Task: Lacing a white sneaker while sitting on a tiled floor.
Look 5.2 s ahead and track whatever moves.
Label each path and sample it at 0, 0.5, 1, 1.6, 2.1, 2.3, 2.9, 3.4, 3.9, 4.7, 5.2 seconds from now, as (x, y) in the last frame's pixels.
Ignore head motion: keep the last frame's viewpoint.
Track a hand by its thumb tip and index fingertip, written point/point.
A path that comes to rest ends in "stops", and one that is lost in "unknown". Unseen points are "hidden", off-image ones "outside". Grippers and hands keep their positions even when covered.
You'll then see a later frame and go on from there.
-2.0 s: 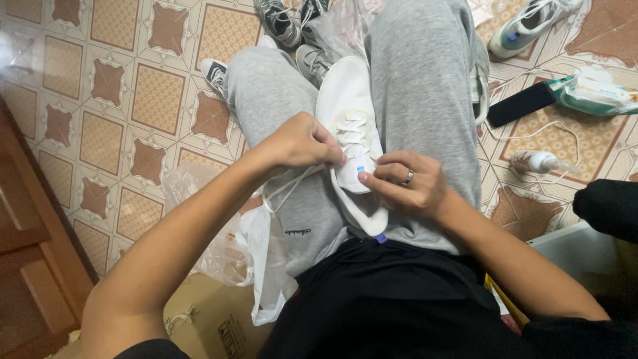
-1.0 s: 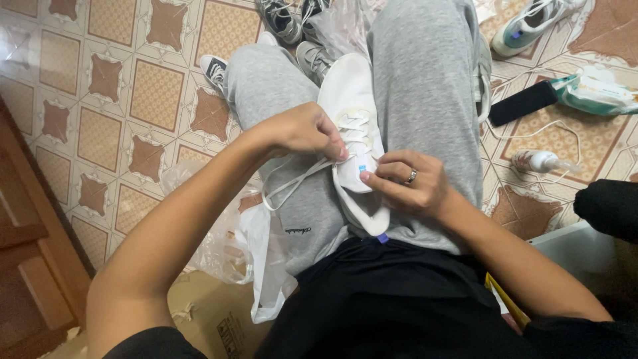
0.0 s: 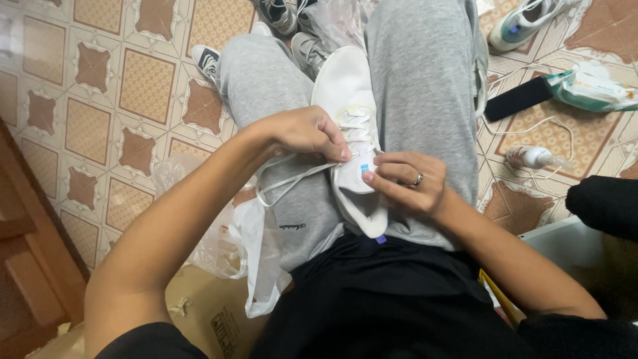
white sneaker: (354, 136) (353, 132) (348, 131) (344, 131) (343, 133) (341, 132) (341, 132) (338, 133) (335, 136) (341, 156) (342, 160)
white shoelace: (329, 165) (331, 162) (330, 161) (324, 169) (347, 158) (331, 167) (351, 155) (369, 160) (361, 151) (348, 182) (414, 139)
left hand: (350, 160)/(348, 157) (355, 155)/(353, 153) (350, 152)/(348, 151) (345, 159)/(345, 161) (347, 161)/(349, 159) (335, 162)/(337, 166) (347, 157)/(346, 163) (355, 162)/(354, 163) (384, 129)/(379, 136) (594, 18)/(623, 31) outside
right hand: (381, 183)/(367, 178) (372, 151)/(370, 157) (365, 148)/(367, 155) (362, 156)/(364, 162) (362, 165)/(360, 165) (361, 165)/(358, 165) (362, 174)/(359, 169) (361, 180)/(359, 176) (348, 174)/(349, 174) (351, 173)/(346, 174) (366, 139)/(379, 150)

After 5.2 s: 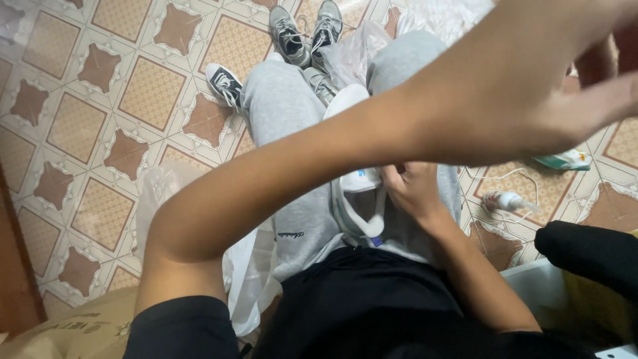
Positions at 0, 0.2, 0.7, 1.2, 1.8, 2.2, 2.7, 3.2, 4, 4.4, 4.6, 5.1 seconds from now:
white sneaker: (356, 170) (356, 184) (351, 152) (351, 152) (354, 150) (358, 152) (358, 152) (354, 150) (341, 148) (329, 144) (331, 110) (340, 75)
white shoelace: (459, 127) (486, 112) (381, 149) (378, 149) (381, 147) (393, 151) (415, 149) (426, 145) (310, 149) (264, 146) (230, 94) (276, 64)
left hand: outside/(629, 86) (554, 125)/(562, 100) (329, 165)/(332, 159) (332, 140)/(345, 140) (336, 148)/(346, 134) (350, 138)/(354, 123) (362, 144)/(362, 135) (384, 151)/(384, 159) (261, 174)/(271, 195) (114, 185)/(134, 206) (10, 62)/(38, 106) outside
right hand: (380, 154)/(390, 164) (388, 149)/(393, 159) (393, 138)/(391, 146) (394, 136)/(393, 146) (394, 136)/(393, 146) (422, 139)/(419, 153) (473, 137)/(464, 159) (485, 127)/(481, 143) (368, 163)/(365, 154) (354, 144)/(350, 137) (353, 111)/(355, 109) (359, 78)/(358, 72)

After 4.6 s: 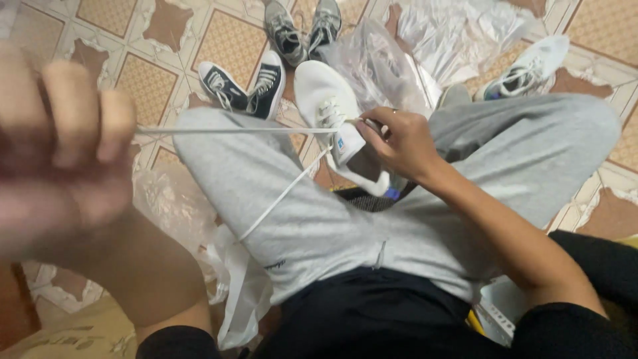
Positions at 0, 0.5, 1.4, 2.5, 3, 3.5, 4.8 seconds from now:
white sneaker: (337, 124) (345, 84) (347, 82) (359, 97) (359, 97) (361, 90) (323, 146)
white shoelace: (234, 131) (280, 80) (317, 85) (359, 99) (362, 102) (369, 99) (356, 192)
left hand: outside/(11, 161) outside (298, 47)/(308, 55) (375, 90)/(381, 94) (375, 95)/(381, 99) (378, 97)/(385, 102) (360, 185)/(366, 197)
right hand: (360, 125)/(363, 123) (365, 87)/(364, 81) (371, 79)/(372, 74) (380, 93)/(382, 84) (381, 91)/(386, 87) (386, 94)/(389, 83) (365, 189)/(369, 193)

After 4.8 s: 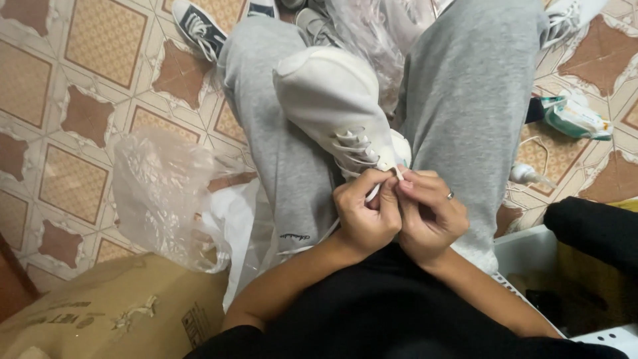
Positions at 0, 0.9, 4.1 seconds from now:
white sneaker: (344, 125) (354, 123) (381, 97)
white shoelace: (384, 182) (385, 174) (441, 114)
left hand: (391, 175)/(396, 188) (394, 174)/(394, 181) (357, 162)/(350, 146)
right hand: (393, 177)/(399, 183) (401, 155)/(394, 157) (637, 141)/outside

